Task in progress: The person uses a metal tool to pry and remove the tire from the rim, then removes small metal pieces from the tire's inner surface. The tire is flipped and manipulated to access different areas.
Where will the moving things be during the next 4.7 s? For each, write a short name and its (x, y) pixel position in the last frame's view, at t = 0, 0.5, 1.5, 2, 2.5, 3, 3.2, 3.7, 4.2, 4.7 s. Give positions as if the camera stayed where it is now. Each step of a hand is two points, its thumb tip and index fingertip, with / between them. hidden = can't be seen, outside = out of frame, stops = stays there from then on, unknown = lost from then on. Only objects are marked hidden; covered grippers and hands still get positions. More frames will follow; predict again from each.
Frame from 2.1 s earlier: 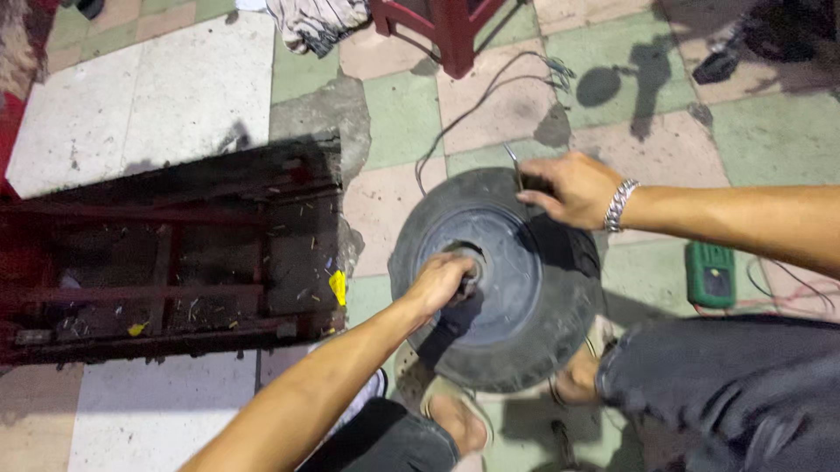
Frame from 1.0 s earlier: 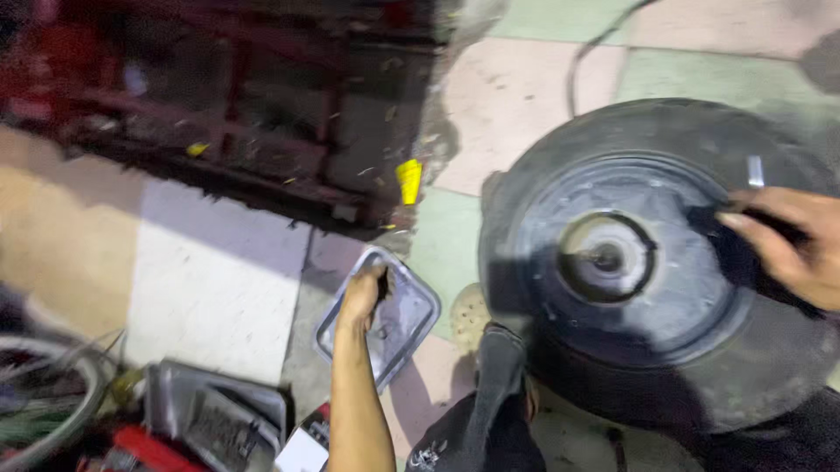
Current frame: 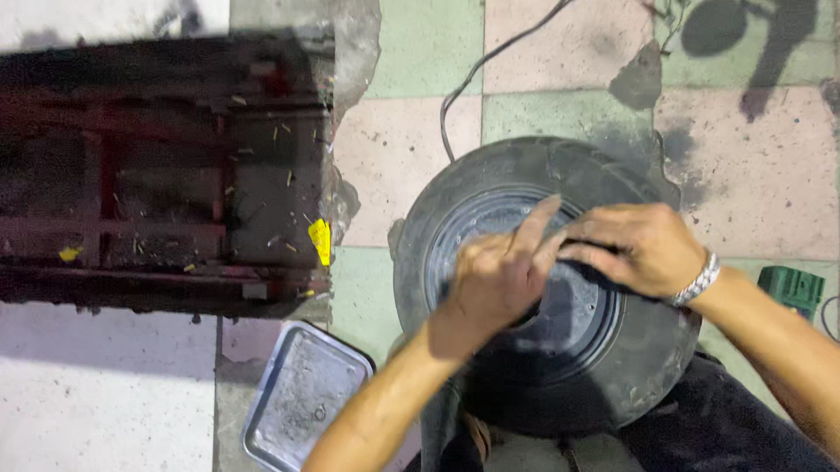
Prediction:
L-shaped metal hex key: hidden hidden (559, 234) (578, 242) (570, 234) (570, 230) (570, 228) (571, 224) (568, 236) (574, 229)
left hand: (561, 244)/(565, 209) (558, 230)/(540, 243) (546, 209)/(567, 203) (595, 255)/(575, 241) (576, 239)/(599, 213) (565, 220)/(569, 224) (558, 228)/(583, 226) (565, 213)/(590, 218) (563, 252)/(586, 241) (583, 239)/(598, 215)
right hand: (574, 260)/(573, 241) (570, 259)/(559, 242) (587, 251)/(564, 224) (593, 253)/(569, 228) (599, 246)/(578, 237) (581, 250)/(568, 234) (584, 251)/(566, 231) (588, 240)/(570, 214) (591, 243)/(563, 219) (598, 235)/(589, 217)

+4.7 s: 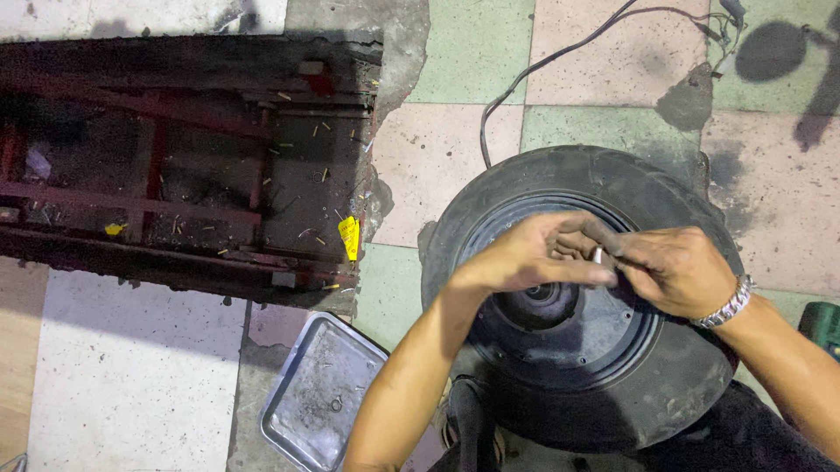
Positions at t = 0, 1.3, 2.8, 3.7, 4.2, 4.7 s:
L-shaped metal hex key: (598, 257) (628, 190) hidden hidden (637, 139) (629, 147)
left hand: (607, 270)/(623, 246) (587, 218)/(576, 212) (631, 173)/(617, 144) (651, 134)/(628, 137) (660, 150)/(624, 164) (628, 156)/(631, 169)
right hand: (622, 264)/(613, 246) (649, 181)/(657, 175) (611, 171)/(623, 169) (633, 164)/(634, 160) (636, 167)/(629, 151) (630, 159)/(613, 145)

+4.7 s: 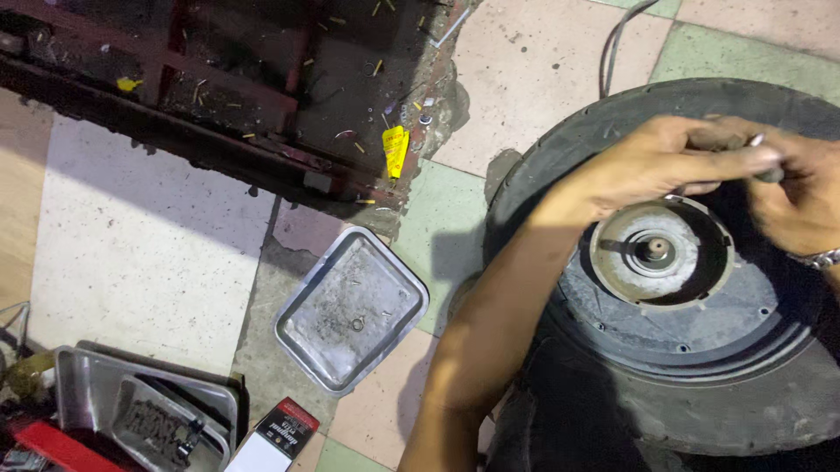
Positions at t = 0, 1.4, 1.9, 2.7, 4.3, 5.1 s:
L-shaped metal hex key: (753, 143) hidden (746, 127) (768, 149) (745, 140) (678, 116)
left hand: (761, 157)/(746, 169) (737, 145)/(772, 137) (747, 110)/(762, 137) (707, 175)/(715, 155) (454, 222)/(461, 219) (573, 171)/(557, 149)
right hand: (743, 156)/(728, 134) (737, 148)/(721, 142) (735, 150)/(730, 142) (735, 146)/(742, 131) (765, 132)/(781, 118) (664, 138)/(678, 130)

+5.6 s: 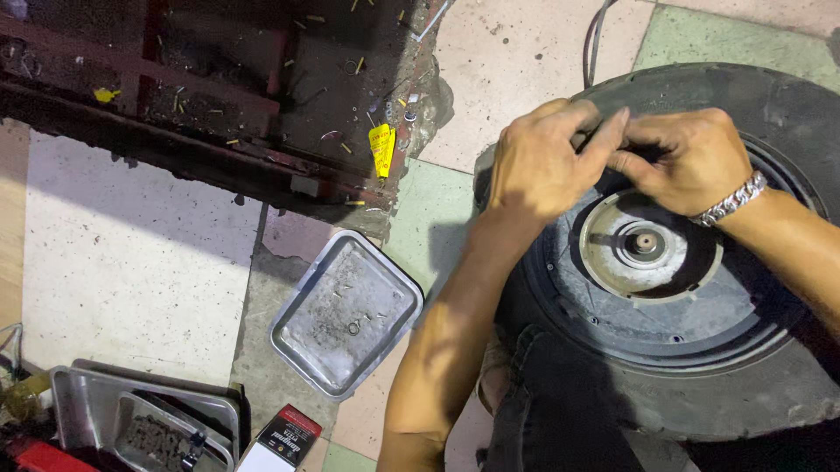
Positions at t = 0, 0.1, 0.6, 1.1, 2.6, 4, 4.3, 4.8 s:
L-shaped metal hex key: (619, 142) hidden hidden hidden (625, 119) (632, 123) (638, 124) (638, 119)
left hand: (623, 126)/(611, 113) (628, 140)/(639, 119) (646, 139)/(668, 98) (656, 115)/(672, 78) (619, 98)/(646, 122) (638, 101)/(640, 131) (633, 145)/(648, 125) (661, 125)/(637, 138)
right hand: (610, 159)/(618, 137) (617, 160)/(621, 139) (639, 150)/(648, 140) (645, 148)/(653, 126) (650, 146)/(650, 140) (650, 159)/(647, 145) (658, 157)/(661, 145) (642, 159)/(655, 140)

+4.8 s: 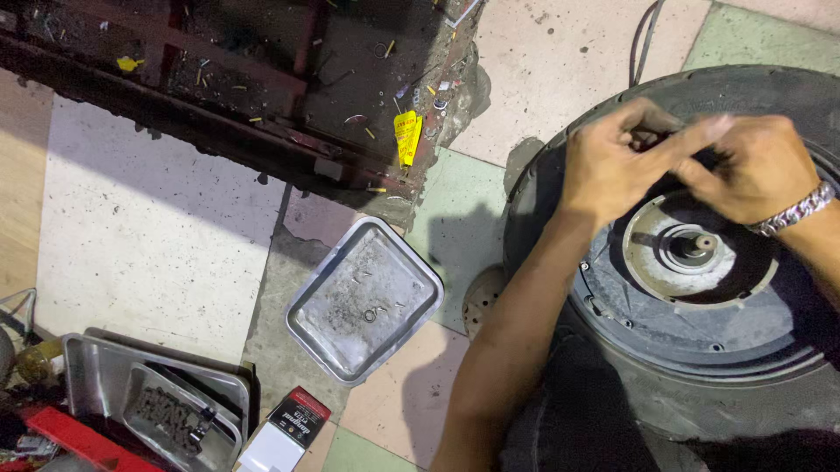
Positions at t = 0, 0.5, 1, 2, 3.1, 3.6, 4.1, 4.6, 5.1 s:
L-shaped metal hex key: (675, 125) (677, 119) (690, 111) (681, 121) (633, 176) (598, 187) (594, 195) (590, 204) hidden
left hand: (703, 132)/(674, 144) (656, 149)/(652, 135) (677, 144)/(666, 133) (658, 174)/(649, 164) (532, 209)/(518, 191) (593, 182)/(588, 168) (595, 186)/(567, 190) (607, 226)/(603, 186) (593, 146)/(580, 169)
right hand: (674, 166)/(689, 147) (672, 149)/(679, 126) (677, 152)/(684, 131) (677, 140)/(687, 120) (629, 190)/(642, 179) (599, 215)/(598, 197) (592, 213)/(598, 194) (601, 211)/(596, 193) (601, 206)/(599, 191)

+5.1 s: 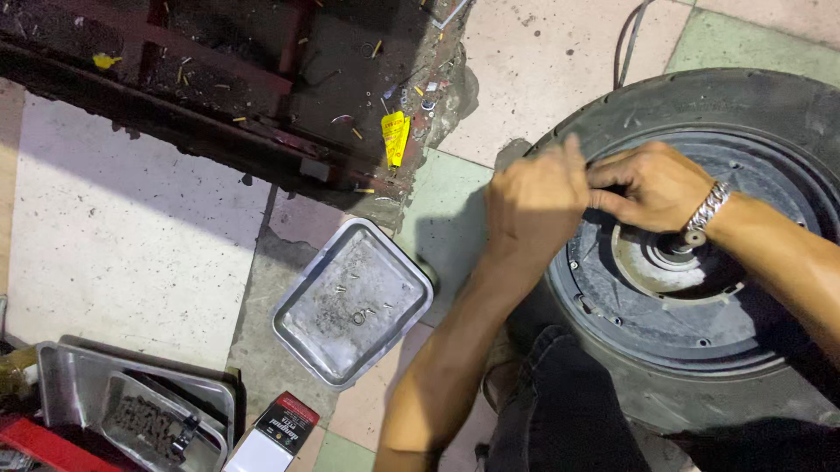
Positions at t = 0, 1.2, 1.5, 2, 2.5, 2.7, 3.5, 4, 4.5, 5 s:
L-shaped metal hex key: hidden hidden (576, 162) hidden hidden hidden (570, 187) (579, 184) (578, 185) hidden
left hand: (576, 147)/(564, 169) (607, 197)/(597, 189) (578, 132)/(604, 127) (580, 164)/(591, 153) (600, 191)/(599, 163) (591, 157)/(602, 160) (566, 162)/(588, 146) (575, 172)/(592, 159) (580, 165)/(592, 153) (594, 175)/(586, 152)
right hand: (584, 205)/(582, 190) (598, 208)/(586, 194) (595, 195)/(595, 192) (589, 205)/(594, 198) (594, 204)/(588, 192) (588, 209)/(595, 202) (590, 206)/(595, 206) (597, 207)/(605, 206) (601, 206)/(610, 201) (599, 204)/(592, 190)

